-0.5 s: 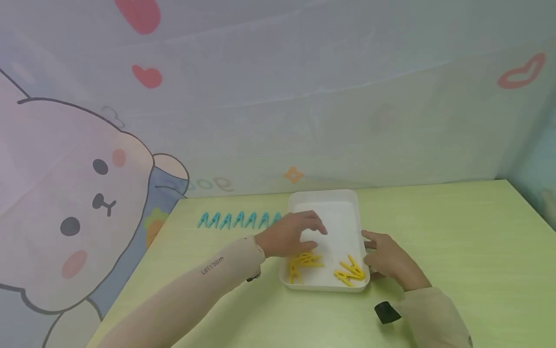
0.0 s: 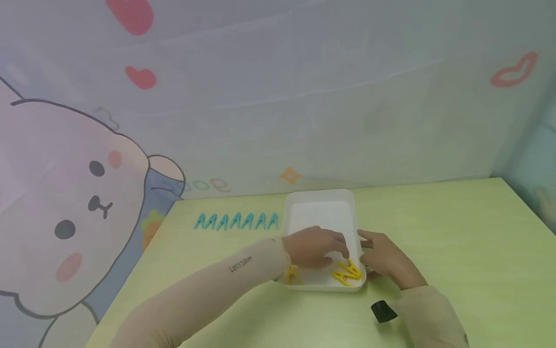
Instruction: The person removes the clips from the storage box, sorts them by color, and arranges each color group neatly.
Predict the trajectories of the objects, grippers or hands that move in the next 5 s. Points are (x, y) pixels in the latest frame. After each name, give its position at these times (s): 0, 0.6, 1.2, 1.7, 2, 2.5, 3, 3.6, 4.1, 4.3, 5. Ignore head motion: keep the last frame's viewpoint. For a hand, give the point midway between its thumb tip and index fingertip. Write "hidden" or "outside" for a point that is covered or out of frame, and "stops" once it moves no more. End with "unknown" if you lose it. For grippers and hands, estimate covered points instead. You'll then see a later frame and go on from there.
yellow clip: (352, 269) (352, 269) (348, 267) (323, 248) (293, 222) (268, 227) (269, 236) stops
left hand: (333, 254) (337, 258) (334, 258) (310, 242) (286, 223) (265, 226) (269, 233) (276, 221) (321, 247) (334, 257) (336, 262)

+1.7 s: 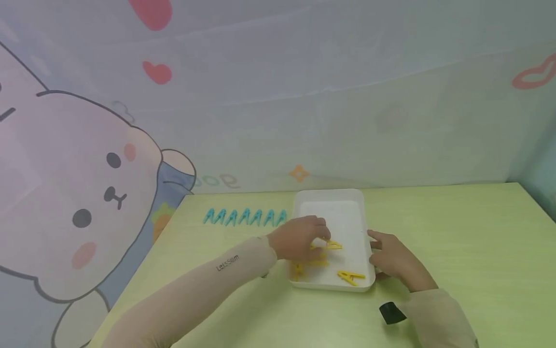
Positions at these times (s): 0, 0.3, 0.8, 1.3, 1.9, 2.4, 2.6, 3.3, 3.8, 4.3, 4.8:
yellow clip: (332, 246) (302, 220) (277, 224) (277, 233) stops
yellow clip: (349, 277) (349, 277) (349, 277) (349, 277) (349, 277) (349, 277) (349, 277) (356, 278) (355, 278) (348, 267) (341, 256)
left hand: (319, 241) (295, 221) (274, 223) (277, 230) (285, 218) (330, 245) (342, 256) (345, 261) (346, 270) (344, 269) (337, 252)

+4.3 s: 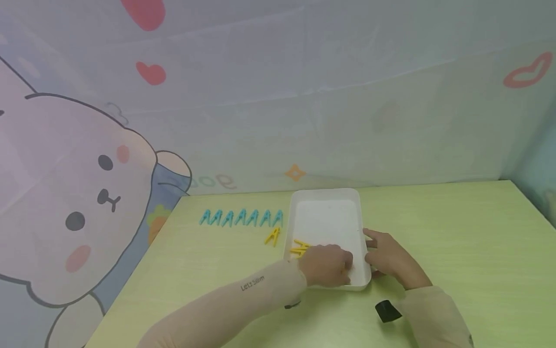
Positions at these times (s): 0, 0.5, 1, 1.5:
yellow clip: (344, 266) (337, 255) (309, 235) (276, 224)
left hand: (341, 268) (334, 251) (310, 232) (281, 221)

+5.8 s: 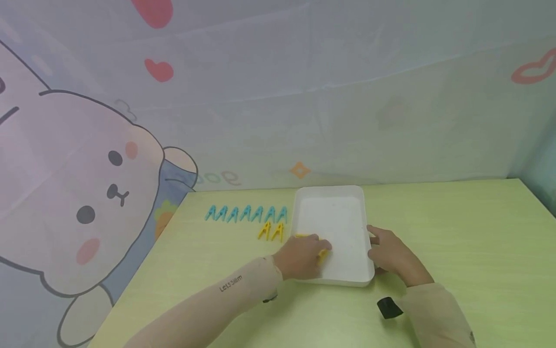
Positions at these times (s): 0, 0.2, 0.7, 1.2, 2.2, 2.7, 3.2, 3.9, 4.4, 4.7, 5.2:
yellow clip: (322, 253) (321, 250) (295, 225) (267, 219) (253, 229) stops
left hand: (318, 252) (317, 247) (295, 221) (269, 216) (255, 225) (255, 226) (261, 219) (299, 230) (309, 241) (309, 243) (305, 234)

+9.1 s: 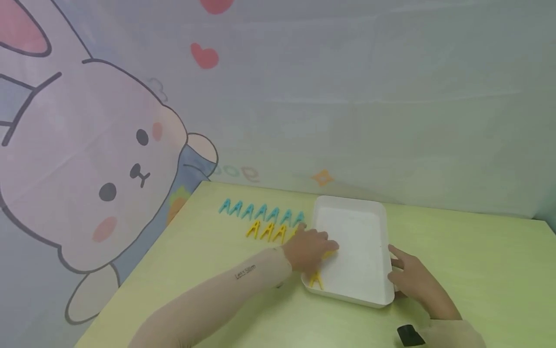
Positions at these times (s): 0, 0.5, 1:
yellow clip: (329, 253) (326, 210) (255, 189)
left hand: (321, 250) (320, 211) (262, 188)

